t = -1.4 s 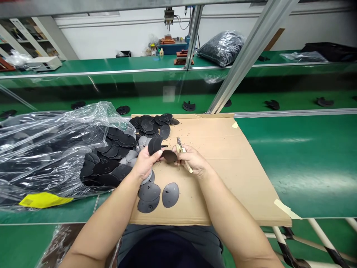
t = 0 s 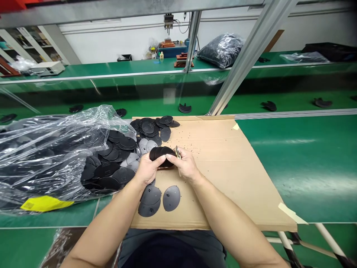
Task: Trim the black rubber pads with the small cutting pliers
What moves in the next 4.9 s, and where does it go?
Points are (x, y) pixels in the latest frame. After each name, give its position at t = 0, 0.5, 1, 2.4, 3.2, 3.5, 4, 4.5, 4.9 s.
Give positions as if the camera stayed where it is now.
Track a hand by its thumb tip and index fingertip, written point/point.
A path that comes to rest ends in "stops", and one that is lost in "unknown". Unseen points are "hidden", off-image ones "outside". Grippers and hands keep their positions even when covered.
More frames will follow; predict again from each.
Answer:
small cutting pliers: (178, 153) (174, 159) (184, 151) (190, 145) (172, 152) (170, 153) (170, 153) (169, 153) (168, 156)
curved black rubber pad: (160, 154) (162, 154) (159, 150) (134, 110) stops
curved black rubber pad: (185, 109) (185, 109) (185, 109) (181, 106) (147, 152) (150, 152) (153, 151) stops
flat dark oval pad: (167, 156) (163, 152) (160, 150) hidden hidden hidden hidden hidden hidden
left hand: (165, 156)/(165, 151) (161, 152)/(163, 147) (161, 148)/(156, 142) (178, 104)/(177, 101) (152, 147)/(148, 144) (156, 149)/(154, 146) stops
right hand: (166, 155)/(171, 158) (167, 158)/(163, 156) (176, 147)/(175, 147) (184, 140)/(195, 131) (168, 156)/(166, 143) (168, 156)/(165, 144) (169, 156)/(164, 144) (174, 157)/(164, 149) (174, 158)/(163, 151)

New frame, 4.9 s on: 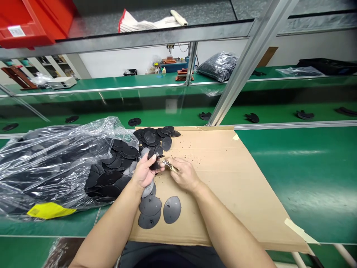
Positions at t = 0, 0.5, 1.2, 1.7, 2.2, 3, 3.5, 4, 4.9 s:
small cutting pliers: (168, 165) (170, 164) (164, 169) (166, 169) (164, 207) (175, 165) (177, 161) (177, 164) (178, 166)
curved black rubber pad: (155, 161) (152, 158) (154, 164) (154, 162) (158, 153) (159, 157) (160, 160) (162, 161) (165, 161)
flat dark oval pad: (172, 209) (172, 209) (172, 209) (172, 209) (168, 212) (162, 160) (167, 162) (168, 162) (166, 158)
left hand: (157, 156)/(154, 156) (153, 153)/(151, 148) (158, 155)/(160, 155) (160, 154)/(160, 155) (157, 156)/(153, 154) (163, 162)/(160, 157) (165, 162)/(162, 156) (168, 164)/(163, 158) (164, 161)/(164, 154)
right hand: (175, 168)/(164, 160) (172, 168)/(164, 158) (169, 174)/(160, 164) (171, 172)/(163, 168) (170, 211)/(163, 206) (169, 165)/(168, 158) (169, 162)/(170, 161) (168, 164)/(169, 163) (169, 166)/(168, 162)

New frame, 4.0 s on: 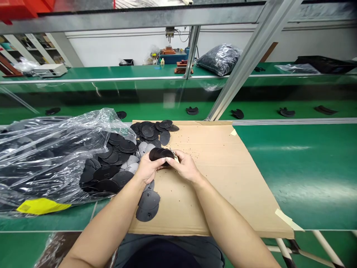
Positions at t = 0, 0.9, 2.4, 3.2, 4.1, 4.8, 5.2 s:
small cutting pliers: (176, 158) (177, 160) (189, 150) (188, 151) (168, 160) (167, 159) (172, 156)
curved black rubber pad: (160, 155) (163, 155) (138, 114) stops
curved black rubber pad: (192, 111) (192, 111) (192, 111) (179, 114) (150, 154) (149, 153) (152, 149)
left hand: (167, 158)/(162, 152) (163, 155)/(163, 149) (178, 111)/(173, 108) (178, 111)/(175, 107) (155, 154)/(152, 147) (155, 152)/(150, 147) (154, 152)/(149, 142)
right hand: (167, 158)/(168, 157) (168, 160)/(167, 156) (183, 146)/(182, 145) (183, 146)/(188, 139) (165, 163)/(164, 152) (170, 163)/(163, 154) (169, 160)/(166, 150)

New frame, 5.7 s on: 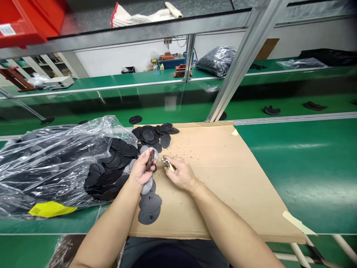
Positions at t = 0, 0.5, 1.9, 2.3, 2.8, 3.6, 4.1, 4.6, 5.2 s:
small cutting pliers: (168, 164) (163, 169) (160, 181) (150, 199) (181, 161) (183, 163) (178, 159) stops
curved black rubber pad: (150, 160) (151, 164) hidden (146, 156) (156, 155) (161, 155) (155, 157) (158, 158) (160, 161)
flat dark oval pad: (150, 203) (150, 203) (150, 203) (149, 201) (171, 160) (172, 161) (165, 159) (166, 159) (168, 161)
right hand: (167, 168)/(162, 158) (165, 174)/(157, 161) (157, 182)/(154, 182) (155, 196)/(147, 198) (173, 162)/(173, 158) (175, 163)/(174, 160) (167, 161)/(171, 160) (168, 160)/(172, 160) (167, 163)/(172, 164)

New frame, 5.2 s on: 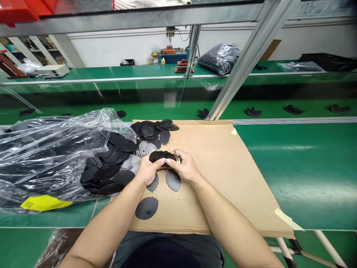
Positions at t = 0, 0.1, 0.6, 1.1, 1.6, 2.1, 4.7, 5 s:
small cutting pliers: (177, 157) (178, 157) (176, 160) (173, 165) (189, 152) (196, 152) (178, 153) (177, 153)
curved black rubber pad: (161, 157) (162, 157) (161, 154) (161, 155) (145, 114) (141, 117) stops
curved black rubber pad: (203, 114) (203, 114) (203, 114) (203, 114) (203, 114) (203, 114) (161, 157) (153, 153)
flat dark oval pad: (167, 158) (168, 158) (162, 154) (163, 153) (150, 112) hidden hidden hidden
left hand: (166, 159)/(165, 156) (167, 160)/(165, 156) (162, 153)/(164, 154) (163, 154)/(166, 155) (151, 116)/(149, 112) (186, 111)/(180, 108) (156, 150)/(154, 147) (152, 145)/(153, 146)
right hand: (166, 159)/(171, 161) (167, 159)/(171, 160) (167, 161)/(164, 154) (166, 163)/(162, 160) (183, 146)/(182, 145) (187, 146)/(188, 144) (172, 154)/(174, 144) (171, 155)/(170, 148)

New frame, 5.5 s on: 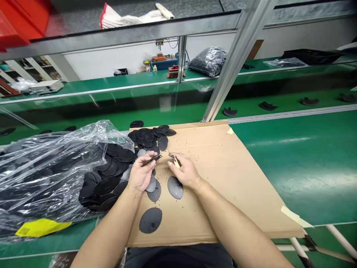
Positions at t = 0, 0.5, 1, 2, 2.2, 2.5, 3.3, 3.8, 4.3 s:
small cutting pliers: (175, 160) (171, 165) (172, 165) (172, 163) (169, 164) (165, 166) (166, 167) (173, 164) (169, 183)
curved black rubber pad: (151, 160) (152, 161) (151, 162) (150, 156) (150, 156) (154, 160) (157, 162) (150, 156) (142, 156)
left hand: (155, 162)/(149, 159) (156, 164)/(149, 162) (156, 165)/(149, 163) (153, 157)/(150, 153) (156, 161)/(149, 151) (157, 163)/(157, 154) (158, 165)/(161, 156) (155, 159)/(149, 152) (144, 155)/(140, 152)
right hand: (169, 163)/(167, 157) (167, 169)/(169, 171) (169, 168)/(170, 170) (169, 167)/(165, 159) (169, 167)/(166, 159) (169, 169)/(166, 160) (171, 170)/(167, 162) (172, 170)/(171, 168) (174, 185)/(169, 186)

